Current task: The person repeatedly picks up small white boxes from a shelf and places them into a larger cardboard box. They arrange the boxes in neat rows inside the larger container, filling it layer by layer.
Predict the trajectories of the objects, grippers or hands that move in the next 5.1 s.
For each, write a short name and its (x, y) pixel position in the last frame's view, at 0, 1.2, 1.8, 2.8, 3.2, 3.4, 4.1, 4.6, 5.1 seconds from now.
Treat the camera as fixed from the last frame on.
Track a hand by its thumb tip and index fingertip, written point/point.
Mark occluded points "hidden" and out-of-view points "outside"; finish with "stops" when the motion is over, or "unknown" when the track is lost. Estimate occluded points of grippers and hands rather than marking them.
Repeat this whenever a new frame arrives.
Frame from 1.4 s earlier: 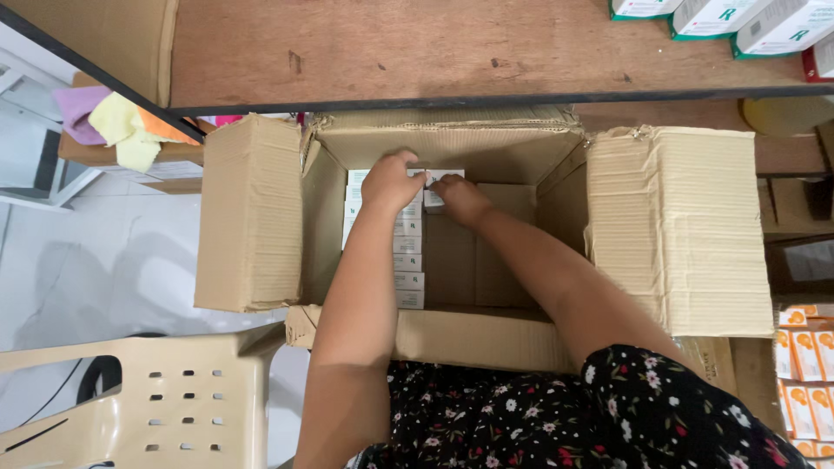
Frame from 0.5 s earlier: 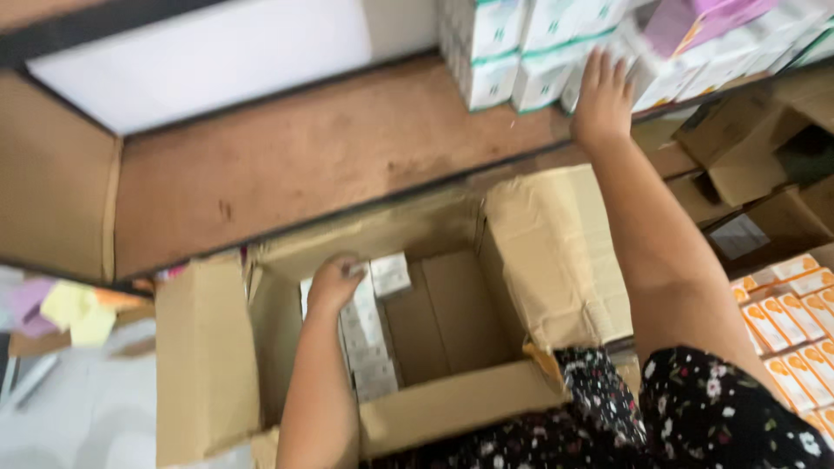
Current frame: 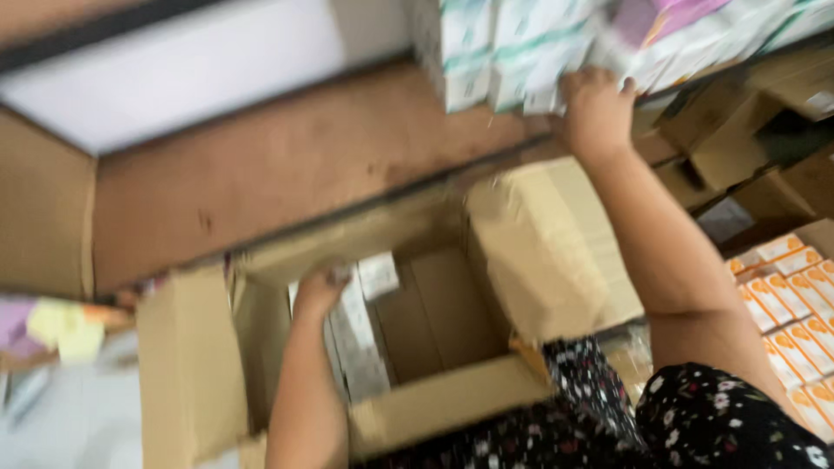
small white medicine box: (553, 91) (374, 312) (382, 303) stops
small white medicine box: hidden hidden hidden (503, 102) (409, 296) (390, 326) (386, 319) stops
right hand: (552, 121)/(568, 84) (385, 322)/(371, 296) (389, 207)/(373, 180) (502, 120)/(513, 80) (406, 302)/(393, 283) (389, 338)/(380, 316) (379, 320)/(365, 289) (514, 43)/outside (522, 38)/outside

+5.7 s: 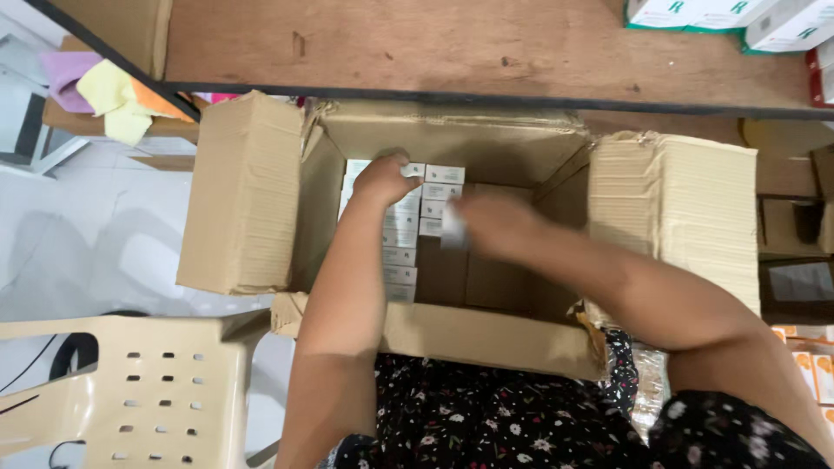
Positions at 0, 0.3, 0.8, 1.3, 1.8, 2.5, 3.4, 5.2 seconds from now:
small white medicine box: (455, 224) (428, 247) (429, 247) (442, 239) stops
small white medicine box: hidden hidden hidden hidden hidden hidden (486, 191) (442, 258)
left hand: (422, 183)/(405, 162) (422, 185)/(405, 166) (423, 208)/(409, 206) (432, 227)/(436, 203) (525, 149)/(521, 147) outside (480, 208)/(494, 168) (487, 159)/(489, 143)
right hand: (477, 235)/(463, 200) (439, 255)/(429, 237) (439, 266)/(439, 233) (524, 116)/(525, 92) (583, 77)/(587, 76) (603, 80)/(608, 81) (576, 77)/(580, 79) (605, 53)/(604, 43)

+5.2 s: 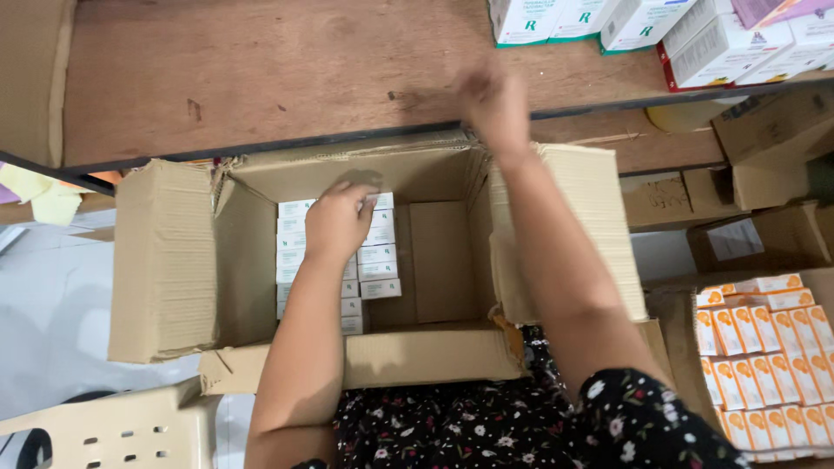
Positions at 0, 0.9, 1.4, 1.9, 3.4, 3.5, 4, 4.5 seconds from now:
small white medicine box: hidden hidden (383, 312) (359, 308) (374, 299) stops
small white medicine box: hidden hidden hidden hidden (385, 147) (352, 208) (372, 290) (378, 255)
left hand: (376, 199)/(376, 184) (319, 176)/(313, 167) (303, 170)/(297, 163) (313, 171)/(306, 168) (324, 169)/(318, 162) stops

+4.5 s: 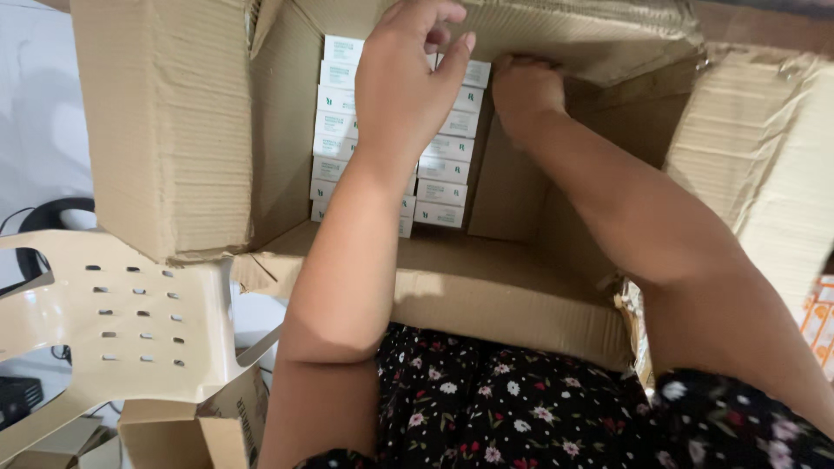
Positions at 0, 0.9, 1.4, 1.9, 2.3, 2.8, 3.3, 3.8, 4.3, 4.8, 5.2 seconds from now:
small white medicine box: (481, 179) (510, 93) (523, 90) (523, 90) (543, 111) (565, 132) (483, 234) (467, 231) (453, 229) (439, 226) (450, 234)
left hand: (470, 36)/(458, 14) outside (390, 15)/(379, 7) (416, 24)/(407, 28) (420, 28)/(413, 28) (429, 27)/(418, 41) unknown
right hand: (522, 124)/(517, 67) (521, 84)/(514, 82) (496, 157)/(490, 148) (467, 239)/(450, 228) (499, 117)/(503, 88) (518, 150)/(515, 119) (496, 239)/(485, 230) (476, 226)/(478, 222) (475, 236)/(472, 234) (451, 227)/(451, 216) (453, 245)/(463, 195)

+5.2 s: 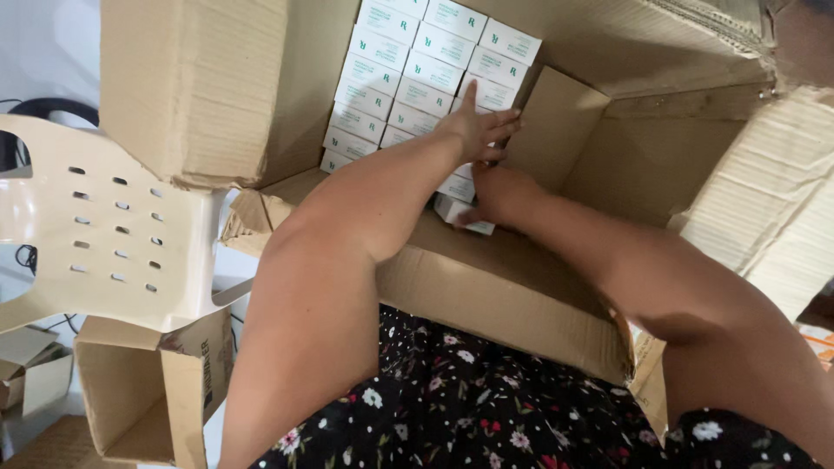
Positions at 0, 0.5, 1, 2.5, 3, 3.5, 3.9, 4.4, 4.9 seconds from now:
small white medicine box: hidden hidden hidden hidden hidden outside (555, 89) (553, 65) (589, 63)
left hand: (446, 153)/(505, 157) (445, 143)/(514, 156) (443, 156)/(519, 156) (617, 67)/(660, 19) (567, 41)/outside outside outside outside outside
right hand: (462, 227)/(482, 178) (453, 217)/(468, 195) (462, 216)/(471, 204) outside unknown

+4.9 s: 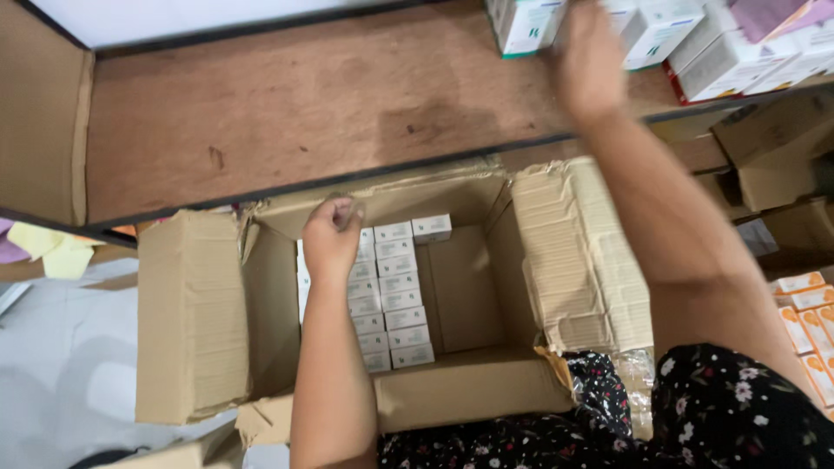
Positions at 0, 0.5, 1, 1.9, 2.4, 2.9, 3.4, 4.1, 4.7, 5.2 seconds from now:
small white medicine box: (659, 33) (642, 56) (426, 255) (435, 231) stops
small white medicine box: hidden hidden hidden hidden hidden (521, 97) (423, 258) (437, 242) stops
left hand: (360, 209)/(350, 200) (365, 215)/(354, 205) (362, 211)/(350, 202) (366, 213)/(360, 202) (372, 214)/(361, 203) (370, 212)/(359, 201) (368, 212)/(357, 201) (379, 198)/(367, 185) (377, 191)/(364, 177) (374, 196)/(363, 184)
right hand: (565, 59)/(573, 28) (645, 77)/(669, 45) (440, 257)/(432, 239) (540, 62)/(551, 32) unknown

